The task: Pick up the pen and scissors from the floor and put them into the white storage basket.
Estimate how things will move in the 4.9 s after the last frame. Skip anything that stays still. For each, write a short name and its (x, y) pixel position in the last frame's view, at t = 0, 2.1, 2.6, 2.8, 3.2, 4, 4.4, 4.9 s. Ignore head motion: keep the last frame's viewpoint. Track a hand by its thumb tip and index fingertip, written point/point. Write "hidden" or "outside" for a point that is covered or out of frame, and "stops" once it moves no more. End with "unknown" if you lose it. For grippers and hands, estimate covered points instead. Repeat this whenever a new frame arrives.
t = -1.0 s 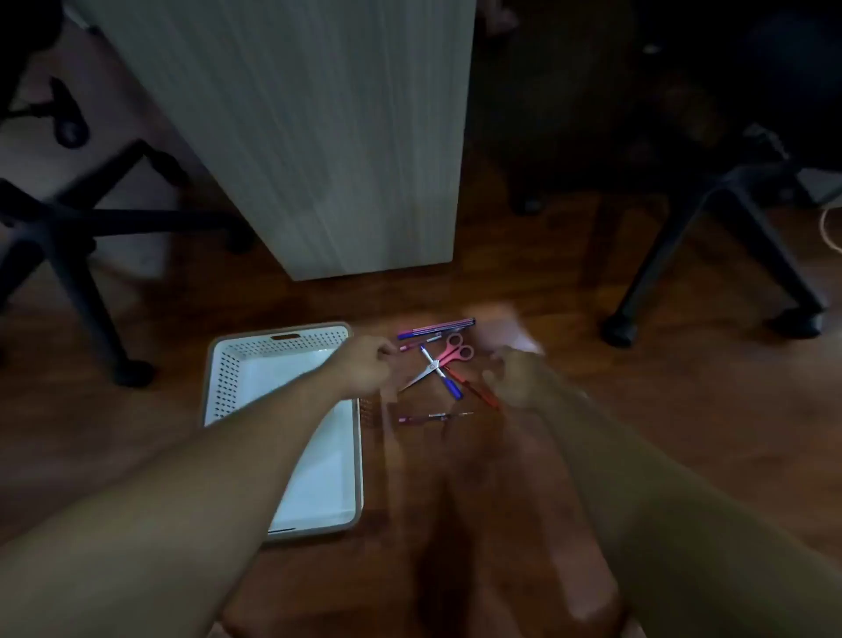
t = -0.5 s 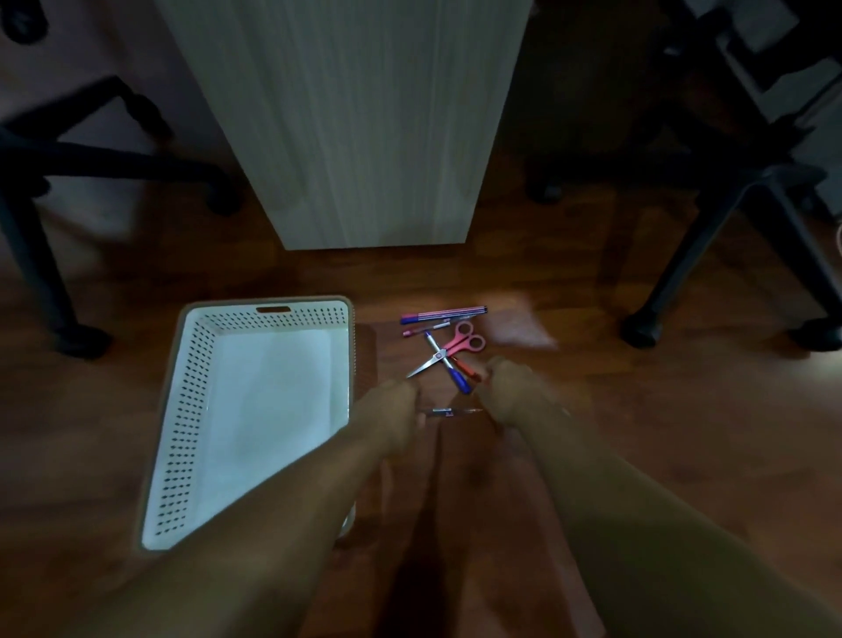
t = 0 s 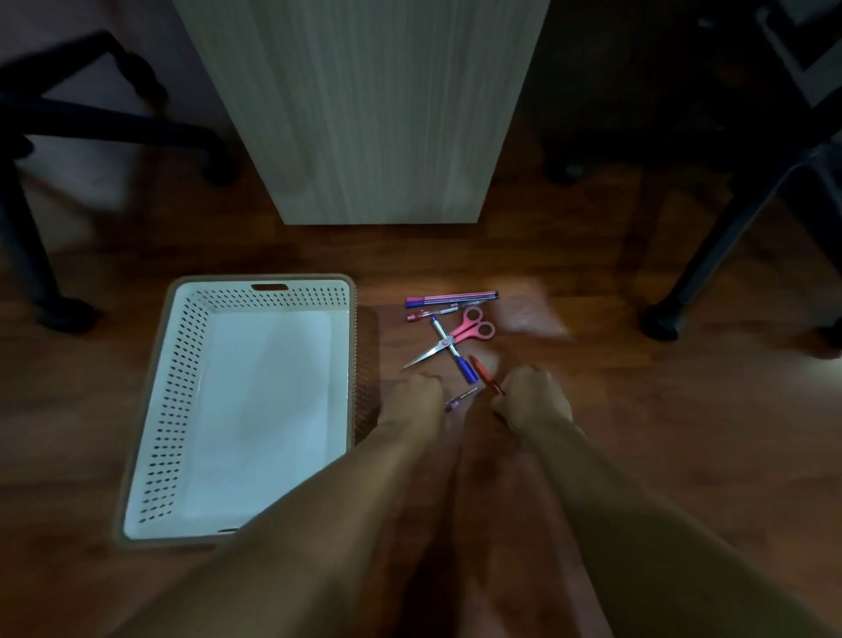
pink scissors: (455, 337) (457, 305) (285, 313) (268, 368) (274, 375) (279, 369) stops
red pen: (485, 375) (321, 382) stops
white pen with blue cap: (455, 351) (457, 357) (321, 293) (290, 337) (297, 350) stops
clear pen with pink cap: (460, 399) (255, 399) stops
clear pen with pink cap: (435, 313) (435, 313) (435, 313) (435, 313) (438, 329) (442, 352) (444, 363) (302, 287)
thin pink pen: (453, 297) (453, 297) (453, 297) (453, 297) (451, 311) (449, 331) (459, 324) (389, 300)
left hand: (436, 410)/(435, 403) (432, 350)/(432, 351) (273, 373)/(280, 370) (232, 422)/(251, 420) (240, 372)/(229, 404) (414, 336)/(426, 320) (402, 354)/(410, 346) (288, 318)/(290, 321)
right hand: (494, 406)/(507, 396) (462, 389)/(478, 387) (372, 335)/(371, 330) (350, 353)/(352, 344) (388, 294)/(389, 306) (471, 349)/(474, 343) (472, 353)/(480, 350) (366, 336)/(376, 336)

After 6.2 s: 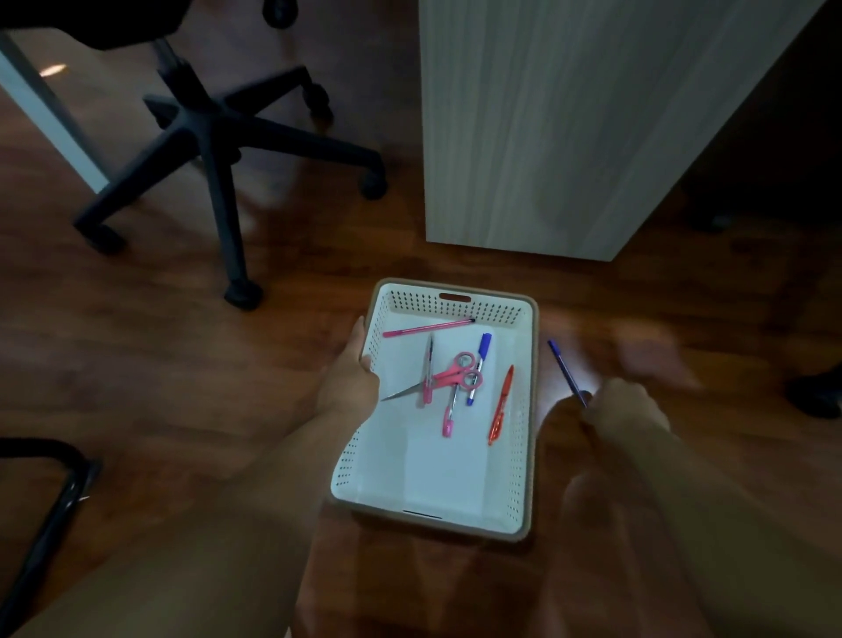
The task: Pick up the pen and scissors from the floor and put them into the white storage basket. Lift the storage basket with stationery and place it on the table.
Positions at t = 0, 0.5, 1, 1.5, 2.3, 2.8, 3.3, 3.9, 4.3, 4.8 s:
white storage basket: (441, 405) (457, 399) (456, 399) (464, 403) (495, 348) hidden hidden hidden hidden hidden
thin blue pen: hidden (559, 293) (469, 344) outside stops
left hand: (369, 352)/(362, 312) (380, 361)/(376, 311) (382, 367)/(379, 325) (392, 364)/(386, 357) (382, 300)/(380, 290) unknown

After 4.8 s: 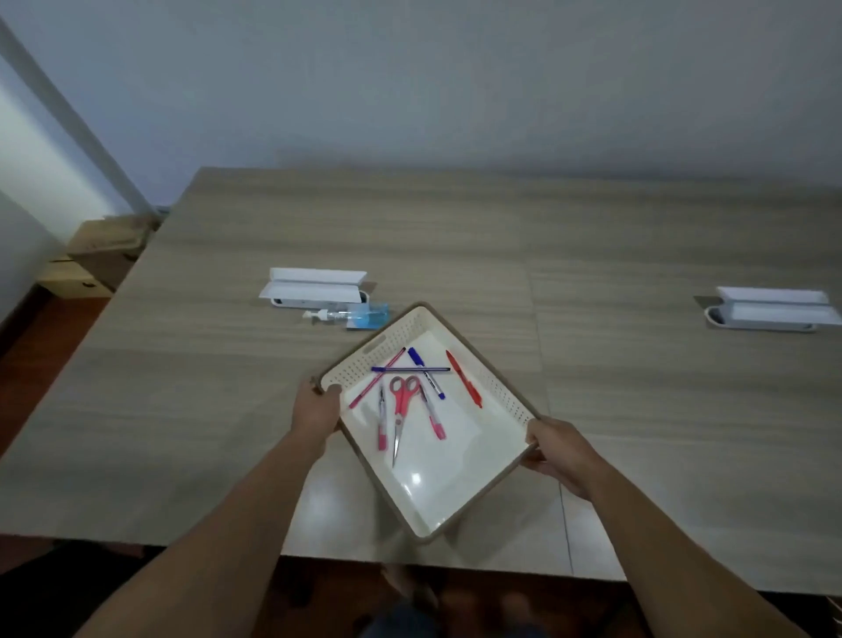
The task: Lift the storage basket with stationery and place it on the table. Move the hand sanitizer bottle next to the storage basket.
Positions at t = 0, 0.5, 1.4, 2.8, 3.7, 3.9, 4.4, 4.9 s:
white storage basket: (425, 417) (442, 389) (467, 350) (479, 328) stops
blue hand sanitizer pump bottle: (353, 317) (353, 317) (353, 317) (353, 317) (375, 308) (391, 300) stops
left hand: (337, 389)/(327, 377) (346, 362)/(355, 367) (389, 368)/(389, 370) (347, 317)/(352, 323) (359, 279)/(358, 278) (384, 275)/(384, 272) (383, 314)/(383, 317) (405, 344)/(404, 345)
right hand: (532, 442)/(514, 432) (524, 377)/(517, 379) (524, 350)/(523, 349) (461, 309)/(473, 292) (375, 319)/(377, 301) (384, 305)/(384, 289) (475, 302)/(484, 292) (544, 376)/(541, 386)

